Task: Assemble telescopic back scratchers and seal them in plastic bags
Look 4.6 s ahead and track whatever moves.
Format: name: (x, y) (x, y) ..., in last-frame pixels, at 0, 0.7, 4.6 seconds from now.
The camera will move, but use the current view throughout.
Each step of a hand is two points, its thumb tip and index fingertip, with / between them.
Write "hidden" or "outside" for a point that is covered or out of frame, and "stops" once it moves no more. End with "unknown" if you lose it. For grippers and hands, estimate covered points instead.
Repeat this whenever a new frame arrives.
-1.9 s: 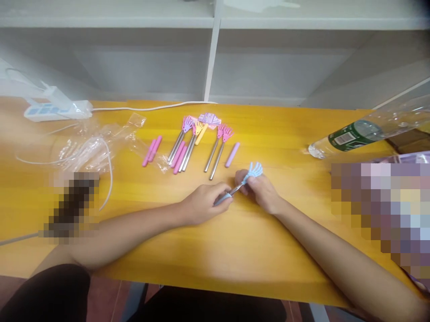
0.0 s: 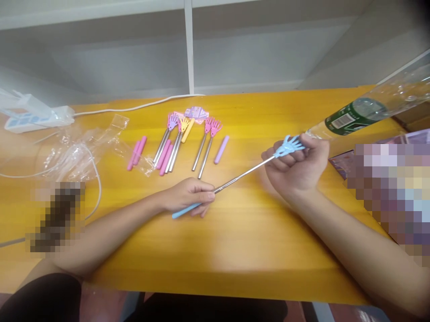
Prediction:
blue telescopic back scratcher: (239, 178) (260, 171) (241, 160)
left hand: (219, 197)/(202, 209) (219, 201)/(200, 213) (129, 169)/(116, 169)
right hand: (297, 129)/(303, 159) (321, 113)/(340, 143) (408, 133)/(374, 147)

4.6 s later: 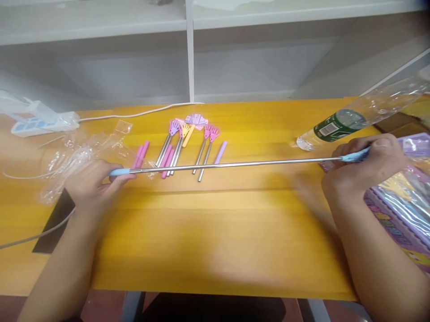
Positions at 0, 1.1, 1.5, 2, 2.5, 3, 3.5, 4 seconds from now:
blue telescopic back scratcher: (239, 164) (213, 185) (201, 209) (195, 196) (196, 201) (196, 205) (211, 184) (203, 189)
left hand: (134, 171)/(122, 171) (168, 188)/(175, 181) (188, 206)/(195, 201) (180, 198)/(186, 191) (185, 209)/(189, 198) (186, 210)/(183, 207) (169, 191)/(168, 190) (175, 195)/(174, 194)
right hand: (380, 142)/(355, 154) (266, 174)/(265, 176) (226, 209)/(227, 212) (219, 199)/(221, 200) (219, 198)/(219, 198) (219, 203)/(224, 206) (259, 170)/(261, 180) (244, 175)/(249, 186)

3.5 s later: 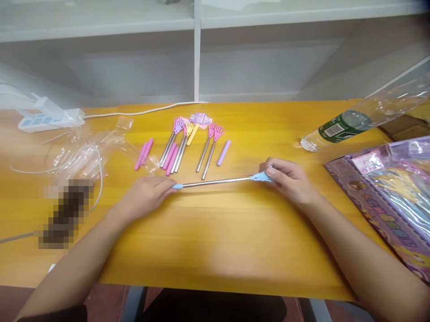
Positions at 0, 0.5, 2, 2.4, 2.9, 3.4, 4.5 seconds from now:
blue telescopic back scratcher: (215, 182) (207, 186) (258, 153) (235, 148) (238, 152) (243, 155) (216, 176)
left hand: (173, 188)/(172, 187) (179, 192)/(178, 191) (137, 162)/(135, 162) (126, 154)/(111, 155) (130, 155)/(113, 160) (138, 159)/(125, 164) (172, 180)/(166, 179)
right hand: (264, 169)/(266, 179) (248, 173)/(253, 184) unknown

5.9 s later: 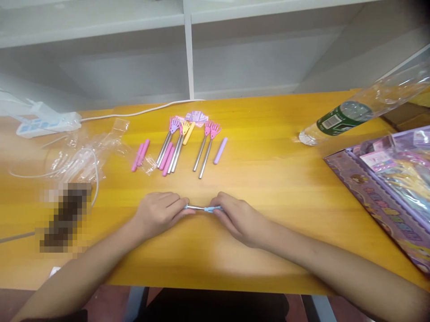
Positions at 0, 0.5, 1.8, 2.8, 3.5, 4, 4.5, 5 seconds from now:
blue telescopic back scratcher: (196, 207) (196, 207) (192, 205) (196, 190) (218, 160) (247, 148) (254, 147) (247, 148)
left hand: (192, 210)/(186, 206) (189, 207)/(189, 203) (183, 206)/(185, 201) (172, 191)/(173, 187) (144, 170)/(146, 165) (128, 162)/(129, 157) (120, 160)/(120, 156) (127, 160)/(127, 156)
right hand: (216, 210)/(211, 211) (212, 212)/(220, 218) (216, 210)/(224, 217) (232, 188)/(240, 198) (308, 142)/(313, 158) (373, 124)/(386, 145) unknown

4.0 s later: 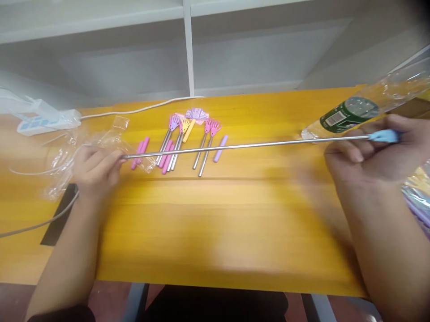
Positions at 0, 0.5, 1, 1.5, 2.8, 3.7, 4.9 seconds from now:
blue telescopic back scratcher: (247, 146) (255, 145) (247, 145) (246, 145) (207, 182) (199, 198) (200, 194)
left hand: (127, 159)/(128, 154) (119, 157)/(119, 153) (126, 157)/(126, 154) (127, 157)/(126, 155) (171, 183)/(177, 181) (192, 198)/(195, 196) (190, 196)/(187, 194)

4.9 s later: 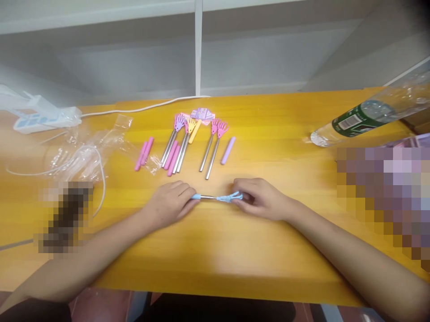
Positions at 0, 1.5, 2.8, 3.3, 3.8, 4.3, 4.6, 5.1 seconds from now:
blue telescopic back scratcher: (208, 198) (247, 183) (238, 206) (239, 206) (238, 218) (241, 211) (243, 208) (242, 208)
clear plastic bag: hidden (222, 172) (250, 137) (227, 159) (201, 136) (185, 130) (190, 141) (193, 140)
left hand: (197, 200)/(193, 197) (237, 283)/(239, 272) (216, 193)/(223, 189) (222, 200)/(227, 187) (216, 190)/(216, 161) (215, 190)/(216, 164) stops
right hand: (234, 199)/(242, 201) (264, 167)/(257, 164) (239, 180)/(231, 180) (241, 185)/(236, 182) (227, 199)/(231, 200) (229, 193)/(246, 194) (231, 190)/(248, 193) (230, 191)/(250, 194)

